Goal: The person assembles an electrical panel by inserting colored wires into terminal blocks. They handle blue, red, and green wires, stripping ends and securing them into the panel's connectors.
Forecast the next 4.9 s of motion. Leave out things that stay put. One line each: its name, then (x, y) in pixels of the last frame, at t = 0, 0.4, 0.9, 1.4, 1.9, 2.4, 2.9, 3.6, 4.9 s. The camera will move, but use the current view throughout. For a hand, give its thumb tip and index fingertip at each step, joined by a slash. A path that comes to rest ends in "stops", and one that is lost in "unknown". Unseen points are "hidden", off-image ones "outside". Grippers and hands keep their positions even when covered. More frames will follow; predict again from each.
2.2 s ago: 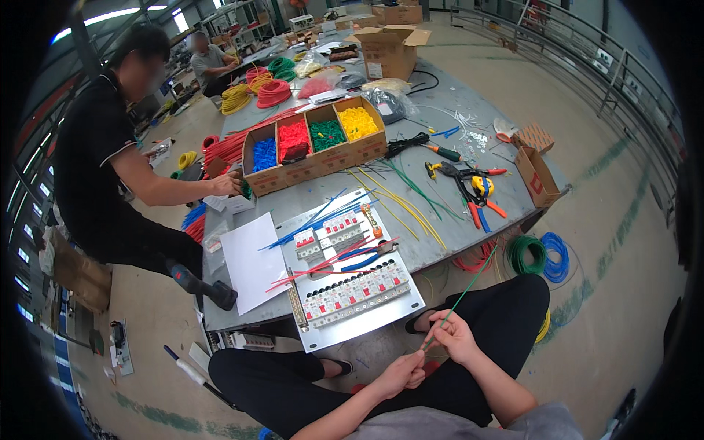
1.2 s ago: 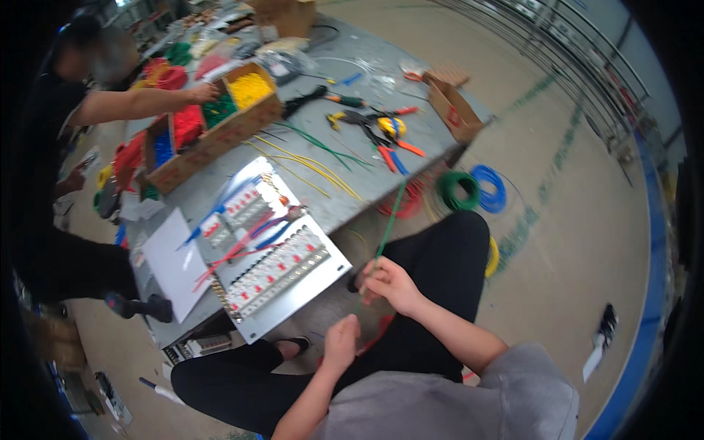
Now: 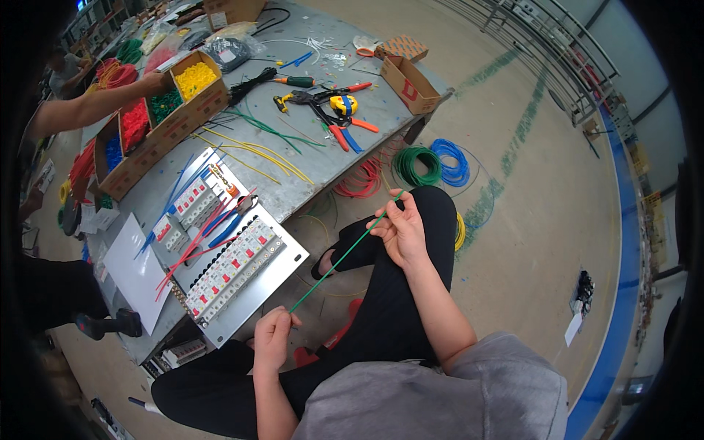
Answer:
green wire: (345, 254) (329, 274) (337, 266) (360, 250) (358, 257) (342, 250) (345, 253) (337, 253) (284, 289)
left hand: (286, 314)/(295, 328) (310, 311)/(319, 316) (318, 309)/(322, 319) (311, 312)/(311, 333) (307, 314)/(304, 330) (304, 311)/(301, 325) (304, 310)/(295, 325) (267, 312)/(285, 291) (296, 302)/(301, 295)
right hand: (393, 203)/(391, 192) (354, 236)/(352, 224) (370, 223)/(372, 206) (398, 209)/(390, 203) (404, 202)/(393, 200) (359, 223)/(353, 216) (363, 223)/(357, 212) (405, 198)/(392, 194) (292, 279)/(280, 278)

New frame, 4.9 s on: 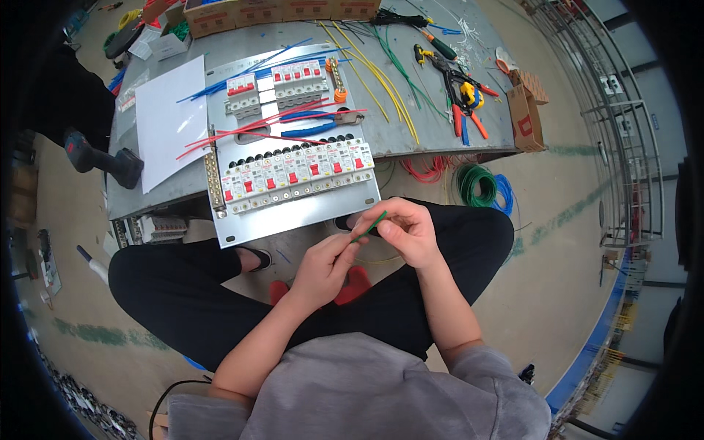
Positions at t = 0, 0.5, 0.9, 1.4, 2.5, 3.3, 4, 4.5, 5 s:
green wire: (368, 229) (364, 227) (390, 213) (396, 203) (305, 126) (298, 119) stops
green wire: (398, 66) (398, 66) (398, 66) (398, 66) (398, 68) (424, 65) (383, 84) (380, 75) (371, 78)
left hand: (355, 246)/(361, 242) (353, 242)/(358, 236) (347, 241)/(350, 235) (326, 242)/(326, 238) (233, 138)/(229, 137) (279, 111)/(276, 95) (344, 135)/(331, 164) (336, 123)/(323, 162) (337, 124)/(323, 161)
right hand: (380, 223)/(365, 214) (379, 217)/(372, 210) (446, 182)/(430, 176) (473, 166)/(461, 161) (407, 80)/(412, 82) (477, 41)/(465, 43) (419, 46)/(403, 43) (416, 43)/(408, 38) (397, 47)/(391, 41)

